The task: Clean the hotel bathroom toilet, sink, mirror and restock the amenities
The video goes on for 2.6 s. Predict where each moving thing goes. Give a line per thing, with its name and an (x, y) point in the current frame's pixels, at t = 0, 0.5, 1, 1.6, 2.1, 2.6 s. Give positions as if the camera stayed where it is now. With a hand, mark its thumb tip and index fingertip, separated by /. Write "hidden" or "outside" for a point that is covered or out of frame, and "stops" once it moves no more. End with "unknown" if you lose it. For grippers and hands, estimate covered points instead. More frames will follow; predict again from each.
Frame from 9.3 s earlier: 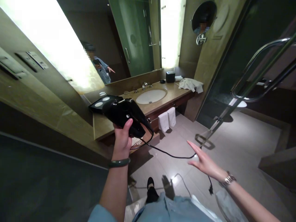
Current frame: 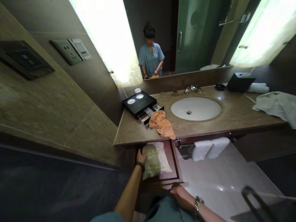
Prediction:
orange cleaning cloth: (161, 124) (158, 123) (170, 134) (168, 128) stops
left hand: (146, 151)/(143, 149) (139, 132)/(136, 130) (146, 115)/(152, 113) (150, 119)/(151, 115) (142, 116)/(143, 116) (142, 118)/(145, 118)

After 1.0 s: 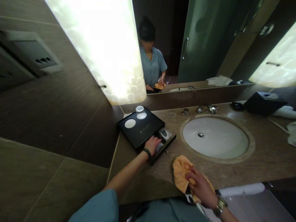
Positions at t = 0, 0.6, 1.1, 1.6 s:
orange cleaning cloth: (187, 176) (186, 170) stops
left hand: (154, 146)/(161, 142) (160, 155)/(160, 148) (148, 150)/(150, 150) (149, 153)/(151, 152)
right hand: (193, 186)/(187, 183) (177, 148)/(173, 147) (174, 143)/(171, 137) (172, 146)/(171, 147)

